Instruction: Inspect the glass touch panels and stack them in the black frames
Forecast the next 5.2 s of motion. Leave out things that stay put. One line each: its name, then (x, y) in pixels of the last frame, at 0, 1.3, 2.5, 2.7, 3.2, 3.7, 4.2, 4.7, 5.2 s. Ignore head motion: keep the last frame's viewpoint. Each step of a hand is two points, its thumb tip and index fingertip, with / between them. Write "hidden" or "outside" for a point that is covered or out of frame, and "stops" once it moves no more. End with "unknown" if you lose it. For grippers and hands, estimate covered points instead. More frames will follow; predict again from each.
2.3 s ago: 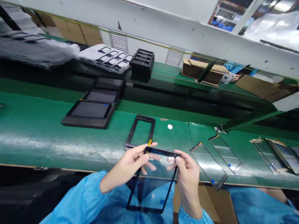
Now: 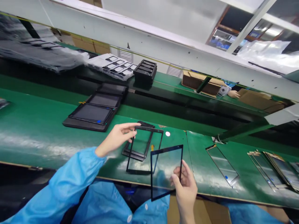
glass touch panel: (167, 171) (159, 174) (158, 181) (159, 185) (160, 185) (159, 172) (156, 172) (153, 179) (156, 186)
black plastic frame: (145, 151) (155, 168) (155, 183) (155, 188) (157, 187) (156, 174) (153, 174) (152, 180) (154, 187)
left hand: (137, 132)/(140, 125) (146, 154)/(149, 142) (149, 161)/(152, 151) (148, 163)/(151, 153) (155, 173)/(164, 155) (145, 154)/(141, 147) (144, 153)/(144, 142) (158, 168)/(165, 166) (155, 162)/(155, 157)
right hand: (174, 173)/(181, 162) (167, 173)/(174, 161) (179, 163)/(180, 153) (178, 163)/(174, 159) (167, 166)/(165, 158) (189, 165)/(181, 171) (183, 169)/(180, 164) (172, 171)/(168, 165) (181, 164)/(170, 168)

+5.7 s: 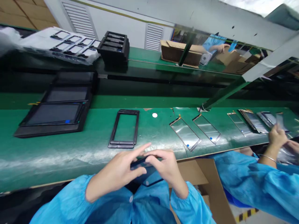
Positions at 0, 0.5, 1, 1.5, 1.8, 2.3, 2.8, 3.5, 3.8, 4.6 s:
glass touch panel: (146, 170) (144, 159) (140, 164) (66, 100) (62, 95) (65, 92) stops
black plastic frame: (146, 170) (144, 159) (140, 164) (65, 100) (62, 95) (65, 93) stops
glass touch panel: (185, 134) (185, 134) (185, 134) (185, 134) (185, 134) (169, 142) (167, 153) (152, 157) (151, 157) (148, 156)
black plastic frame: (124, 128) (124, 128) (124, 128) (124, 128) (124, 128) (122, 129) (125, 130) (143, 149) (144, 150) (148, 154)
left hand: (143, 164)/(148, 143) (129, 146)/(129, 136) (129, 150)/(130, 136) (59, 111)/(64, 106) (70, 97)/(69, 94) (115, 112)/(114, 110) (116, 115)/(118, 109) (131, 140)/(134, 127) stops
right hand: (149, 154)/(146, 156) (169, 148)/(167, 144) (158, 147)/(159, 143) (148, 134)/(150, 125) (168, 138)/(171, 131) (163, 155)/(167, 143) (174, 157)/(178, 148) (161, 154)/(167, 140) (160, 154)/(166, 141) (159, 155)/(165, 142)

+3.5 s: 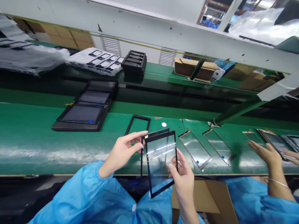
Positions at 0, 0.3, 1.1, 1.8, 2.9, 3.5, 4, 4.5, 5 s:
glass touch panel: (162, 163) (160, 163) (159, 161) (161, 172) (160, 164) (151, 170) (155, 169) (163, 171) (162, 165)
black plastic frame: (155, 154) (155, 154) (157, 159) (160, 174) (160, 165) (151, 170) (155, 169) (163, 171) (163, 165)
left hand: (145, 143)/(147, 133) (145, 144)/(147, 133) (146, 144)/(147, 132) (146, 155)/(149, 146) (142, 149)/(138, 142) (155, 159)/(162, 158) (153, 152)/(154, 147) (152, 156)/(155, 149) (146, 153)/(145, 146)
right hand: (170, 163)/(176, 150) (169, 163)/(175, 151) (167, 164)/(174, 152) (177, 153)/(175, 150) (189, 157)/(179, 160) (172, 161)/(169, 158) (180, 153)/(168, 154) (178, 156)/(169, 161) (194, 158)/(184, 151)

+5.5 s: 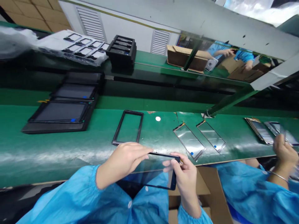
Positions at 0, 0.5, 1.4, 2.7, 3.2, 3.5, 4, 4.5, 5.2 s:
glass touch panel: (149, 170) (104, 113) (69, 67) (81, 76) stops
black plastic frame: (149, 170) (104, 113) (70, 67) (81, 77) stops
glass touch panel: (189, 141) (189, 141) (189, 141) (154, 164) (155, 163) (154, 165) (153, 167) (154, 166) (156, 166)
black plastic frame: (128, 128) (128, 128) (128, 128) (143, 153) (148, 159) (149, 159) (145, 154) (142, 153) (145, 155)
left hand: (148, 155)/(153, 152) (108, 127)/(111, 118) (102, 89)/(101, 85) (134, 141)/(135, 129) (137, 146)/(140, 135) (138, 146)/(140, 134) (135, 144)/(139, 134) (134, 144)/(140, 137) (136, 145)/(142, 140)
right hand: (171, 157)/(170, 155) (154, 128)/(155, 122) (162, 139)/(163, 132) (163, 159)/(168, 147) (164, 161)/(169, 148) (162, 162)/(168, 148) (163, 163)/(168, 149) (163, 165)/(171, 150) (165, 166)/(173, 152)

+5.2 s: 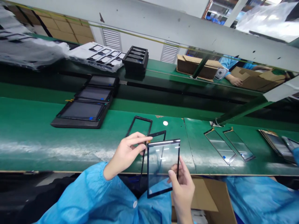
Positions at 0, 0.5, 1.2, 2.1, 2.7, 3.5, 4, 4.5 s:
glass touch panel: (163, 168) (162, 170) (162, 170) (159, 164) (159, 177) (157, 166) (157, 167) (155, 173)
black plastic frame: (153, 156) (157, 157) (158, 158) (158, 164) (155, 179) (154, 168) (154, 169) (152, 174)
left hand: (147, 145)/(152, 140) (146, 145)/(150, 135) (147, 146)/(149, 135) (148, 146)/(148, 135) (146, 155)/(149, 145) (145, 151)/(142, 144) (143, 150)/(141, 139) (157, 161)/(165, 158)
right hand: (172, 169)/(179, 157) (171, 170)/(177, 158) (170, 169)/(177, 156) (168, 166)/(174, 154) (179, 153)/(176, 150) (188, 158)/(179, 164) (185, 161)/(181, 157) (174, 163)/(170, 157)

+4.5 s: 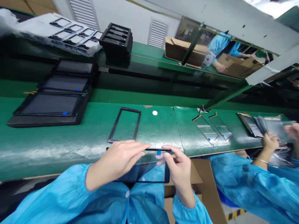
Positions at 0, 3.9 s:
glass touch panel: (142, 166) (136, 142)
black plastic frame: (142, 166) (136, 142)
left hand: (145, 153)/(153, 148) (114, 109)/(117, 102)
right hand: (162, 152)/(159, 147) (148, 132)/(146, 132)

